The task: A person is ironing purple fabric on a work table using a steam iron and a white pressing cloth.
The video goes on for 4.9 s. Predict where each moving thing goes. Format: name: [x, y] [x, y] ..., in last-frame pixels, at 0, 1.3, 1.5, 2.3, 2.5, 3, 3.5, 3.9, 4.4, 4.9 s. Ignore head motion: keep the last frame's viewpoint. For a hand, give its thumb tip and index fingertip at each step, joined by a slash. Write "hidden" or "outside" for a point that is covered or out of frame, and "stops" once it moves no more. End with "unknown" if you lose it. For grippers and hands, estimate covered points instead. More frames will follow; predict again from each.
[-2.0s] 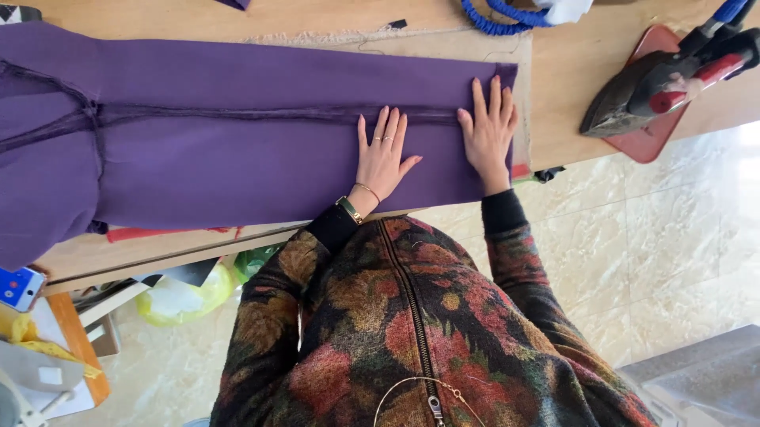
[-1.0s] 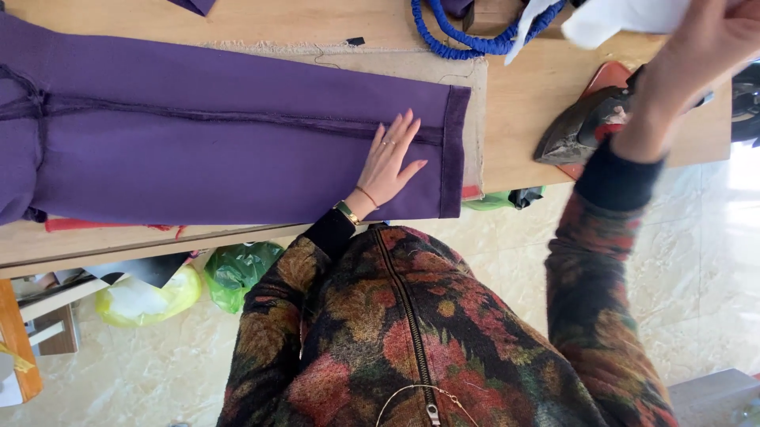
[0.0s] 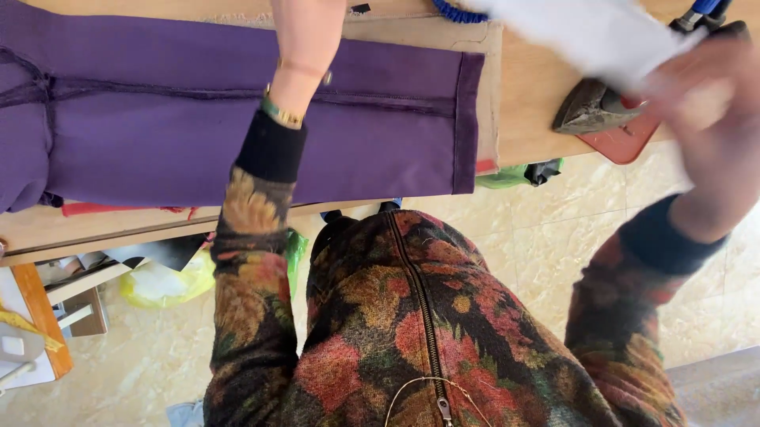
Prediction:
white pressing cloth: [594, 36] [377, 102] [378, 100] [378, 105] [378, 108] [364, 115] [351, 114] stops
steam iron with red handle: [612, 104] [612, 104] [612, 104] [633, 96] [630, 95] [459, 130] [367, 130] [343, 132] [322, 126] [294, 123]
left hand: [341, 32]/[351, 14] [391, 143]/[377, 106] [391, 143]/[381, 106] [418, 146]/[409, 106] [420, 144]/[412, 105] [398, 141]/[368, 106] [326, 133]/[286, 105] [313, 129]/[272, 104] [247, 121]/[207, 101] [183, 116]/[149, 98]

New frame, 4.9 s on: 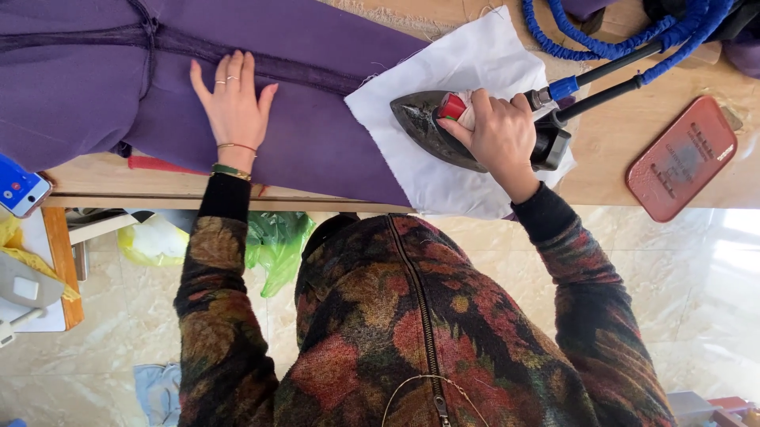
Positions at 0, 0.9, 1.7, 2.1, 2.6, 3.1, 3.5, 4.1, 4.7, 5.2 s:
white pressing cloth: [457, 113] [457, 113] [457, 113] [457, 113] [457, 113] [451, 119] [421, 116] [318, 96] [329, 106] [329, 106]
steam iron with red handle: [465, 128] [444, 133] [436, 125] [419, 120] [428, 122] [460, 132] [452, 134] [374, 114] [368, 118] [335, 109]
left hand: [276, 81]/[248, 54] [240, 50]/[185, 11] [239, 46]/[191, 11] [234, 45]/[191, 12] [232, 46]/[191, 13] [359, 92]/[340, 93] [326, 82]/[312, 80] [316, 110]/[299, 75] [232, 75]/[197, 45] [209, 80]/[192, 51]
right hand: [437, 120]/[478, 107] [428, 123]/[472, 115] [410, 112]/[455, 98] [391, 103]/[434, 97] [401, 106]/[441, 95] [439, 122]/[479, 108] [433, 117]/[478, 106] [355, 99]/[393, 76] [346, 102]/[386, 79] [313, 93]/[351, 69]

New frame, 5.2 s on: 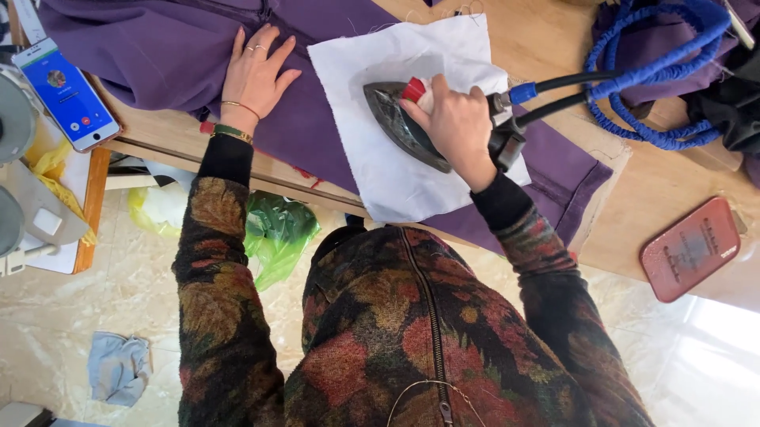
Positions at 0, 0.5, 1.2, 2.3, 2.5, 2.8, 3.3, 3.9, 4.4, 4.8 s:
steam iron with red handle: [427, 121] [410, 106] [363, 83] [332, 64] [335, 64] [382, 91] [470, 144] [403, 90] [439, 117] [464, 131]
left hand: [298, 68]/[292, 39] [282, 60]/[282, 39] [250, 32]/[264, 22] [241, 15]/[254, 10] [235, 11]/[247, 2] [246, 24]/[254, 12] [368, 105]/[359, 78] [370, 92]/[364, 74] [357, 97]/[346, 81] [360, 114]/[345, 93]
right hand: [399, 103]/[439, 91] [372, 81]/[414, 72] [315, 54]/[366, 47] [278, 35]/outside [284, 28]/outside [343, 59]/[385, 47] [442, 127]/[483, 120] [359, 65]/[408, 46] [399, 97]/[439, 89] [432, 116]/[474, 109]

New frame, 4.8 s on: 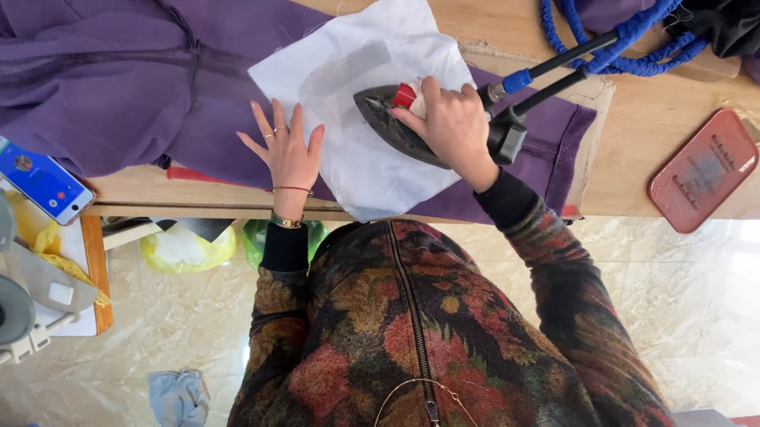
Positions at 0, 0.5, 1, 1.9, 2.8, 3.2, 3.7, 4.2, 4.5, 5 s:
white pressing cloth: [368, 104] [368, 104] [368, 104] [368, 104] [397, 126] [432, 133] [527, 141] [512, 139] stops
steam iron with red handle: [425, 121] [302, 90] [319, 93] [442, 122] [608, 217] [644, 222] [655, 224] [568, 166] [552, 157] [518, 147]
left hand: [321, 127]/[302, 109] [289, 139]/[260, 123] [296, 145]/[266, 126] [358, 136]/[331, 108] [477, 174]/[480, 160] [499, 148]/[497, 148] [529, 168]/[535, 145] [468, 150]/[451, 122] [453, 145]/[431, 122] [438, 142]/[414, 120]
right hand: [389, 114]/[429, 96] [243, 79]/[282, 40] [263, 74]/[299, 46] [400, 118]/[443, 95] [587, 211]/[607, 185] [625, 224]/[649, 203] [640, 227]/[661, 204] [545, 163]/[579, 141] [522, 160]/[556, 130] [484, 142]/[523, 117]

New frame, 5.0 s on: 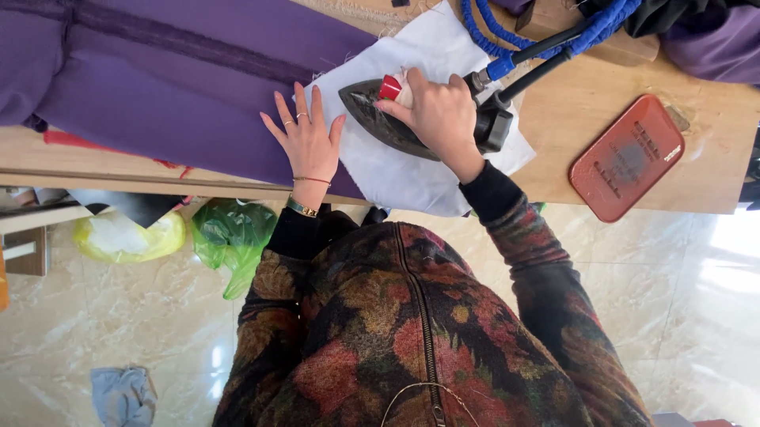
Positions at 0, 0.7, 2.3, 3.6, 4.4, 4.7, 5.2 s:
steam iron with red handle: [413, 115] [405, 112] [402, 91] [407, 98] [413, 110] [422, 119] [513, 164]
left hand: [344, 112]/[315, 87] [372, 24]/[378, 5] unknown
right hand: [376, 107]/[416, 82] [370, 115]/[418, 106] [374, 96]/[417, 94] [373, 107]/[420, 84] [372, 129]/[413, 99] [399, 120]/[411, 115] [501, 168]/[509, 147]

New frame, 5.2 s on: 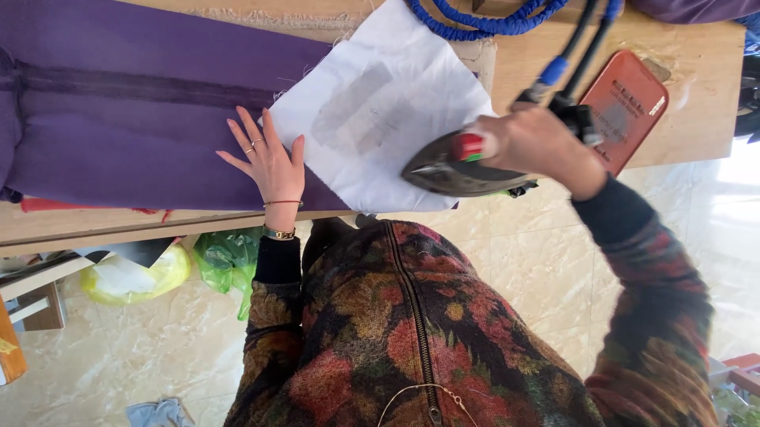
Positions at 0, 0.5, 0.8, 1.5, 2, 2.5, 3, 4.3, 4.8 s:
purple trousers: [178, 109] [178, 109] [178, 109] [178, 109] [178, 109] [186, 109] [184, 109] [140, 114] [175, 128]
white pressing cloth: [382, 113] [382, 113] [383, 117] [459, 147] hidden hidden hidden [497, 6] [497, 6]
steam iron with red handle: [487, 158] [630, 120] [625, 119] [598, 119] stops
left hand: [301, 136]/[265, 113] [301, 138]/[269, 116] [291, 133]/[287, 138] [420, 197]/[424, 187] [342, 142]/[329, 99] [340, 143]/[329, 101] [342, 147]/[330, 104] [231, 121]/[224, 75] [175, 117]/[169, 98]
right hand: [478, 160]/[482, 139] [641, 108]/[646, 105] [639, 115]/[649, 116] [524, 107]/[512, 96] [479, 102]/[482, 93] [456, 144]/[465, 136] [440, 143]/[443, 140] [381, 115]/[388, 72] [353, 59]/[355, 48]

